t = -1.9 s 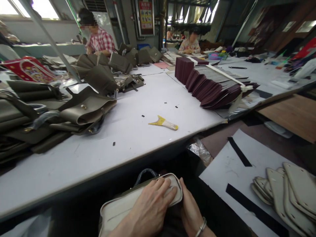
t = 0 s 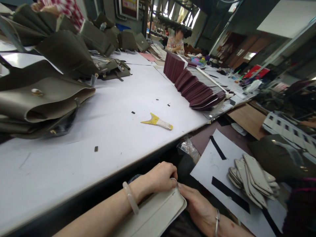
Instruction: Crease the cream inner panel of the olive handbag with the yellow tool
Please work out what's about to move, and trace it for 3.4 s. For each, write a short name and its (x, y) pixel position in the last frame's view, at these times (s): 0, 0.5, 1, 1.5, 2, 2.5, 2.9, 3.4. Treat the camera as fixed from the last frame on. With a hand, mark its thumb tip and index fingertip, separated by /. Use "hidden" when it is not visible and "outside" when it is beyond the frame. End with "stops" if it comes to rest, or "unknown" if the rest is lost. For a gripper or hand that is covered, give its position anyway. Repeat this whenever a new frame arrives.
olive handbag with cream panel: (154, 216) (151, 219) (143, 235) (144, 235) (146, 231) (146, 236) stops
left hand: (173, 183)/(175, 183) (170, 182)/(175, 181) (123, 217)/(130, 196) (123, 229)/(127, 207) (121, 227)/(125, 208) (122, 230)/(125, 212) (122, 232)/(122, 210) (122, 232)/(122, 207)
right hand: (177, 185)/(170, 185) (175, 183)/(169, 175) (181, 187)/(171, 177) (150, 201)/(144, 199) (143, 193)/(145, 198) (142, 201)/(145, 205) (127, 212)/(130, 212) (128, 203)/(130, 207)

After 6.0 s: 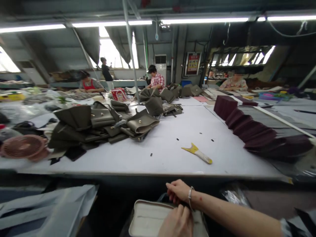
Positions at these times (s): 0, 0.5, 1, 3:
olive handbag with cream panel: (160, 219) (160, 222) (164, 225) (161, 228)
left hand: (188, 222)/(190, 217) (175, 214)/(175, 218) unknown
right hand: (165, 181)/(168, 194) (165, 181)/(169, 196) (162, 184)/(167, 200) (144, 202)/(140, 199)

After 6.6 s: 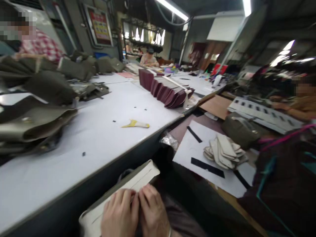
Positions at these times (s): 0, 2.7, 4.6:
olive handbag with cream panel: (123, 194) (125, 200) (141, 169)
left hand: (134, 199)/(134, 200) (64, 236)/(68, 222) (158, 155)/(153, 171)
right hand: (141, 207)/(138, 192) (155, 198)/(155, 183) (154, 131)/(155, 133)

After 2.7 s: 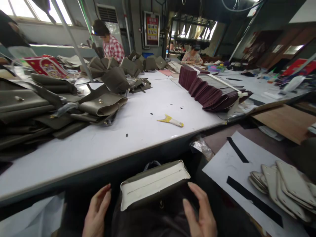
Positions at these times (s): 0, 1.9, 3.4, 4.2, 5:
olive handbag with cream panel: (155, 188) (173, 165) (160, 181) (163, 179) (159, 177)
yellow creasing tool: (170, 120) (170, 120) (191, 189) (189, 186) (180, 181)
left hand: (111, 191)/(113, 182) (195, 159)/(184, 173) (188, 174)/(194, 168) (184, 172)/(193, 162) (182, 166)/(192, 157)
right hand: (184, 201)/(186, 186) (189, 132)/(189, 134) (191, 182)/(191, 192) (190, 182)/(190, 190) (181, 171)/(178, 188)

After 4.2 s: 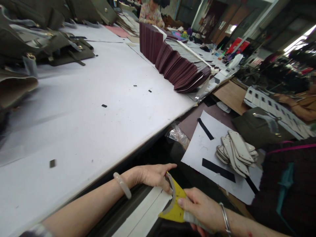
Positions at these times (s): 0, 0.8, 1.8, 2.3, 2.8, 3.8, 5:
olive handbag with cream panel: (143, 216) (136, 223) (144, 226) (149, 215) (146, 230) (150, 219) (145, 235)
yellow creasing tool: (178, 205) (167, 208) (173, 182) (154, 169) (175, 166) (172, 171) (175, 181)
left hand: (171, 198)/(176, 165) (168, 191)/(174, 161) (167, 184)/(168, 185) (164, 181)/(169, 187) (163, 184)/(156, 198) (160, 181)/(163, 169) (164, 185)/(164, 181)
right hand: (178, 199)/(179, 208) (166, 195)/(164, 212) (165, 174)/(162, 195) (154, 171)/(147, 175) (167, 164)/(167, 169) (157, 170)/(165, 159) (159, 170)/(169, 170)

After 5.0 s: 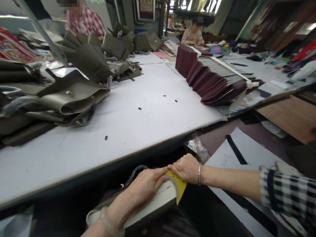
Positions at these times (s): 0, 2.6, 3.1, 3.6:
olive handbag with cream panel: (146, 207) hidden (99, 232) (107, 228)
yellow creasing tool: (180, 180) (89, 208) (87, 208) (93, 207)
right hand: (169, 167)/(178, 172) (65, 226)/(87, 201) (63, 231)/(84, 204) (68, 227)/(88, 202)

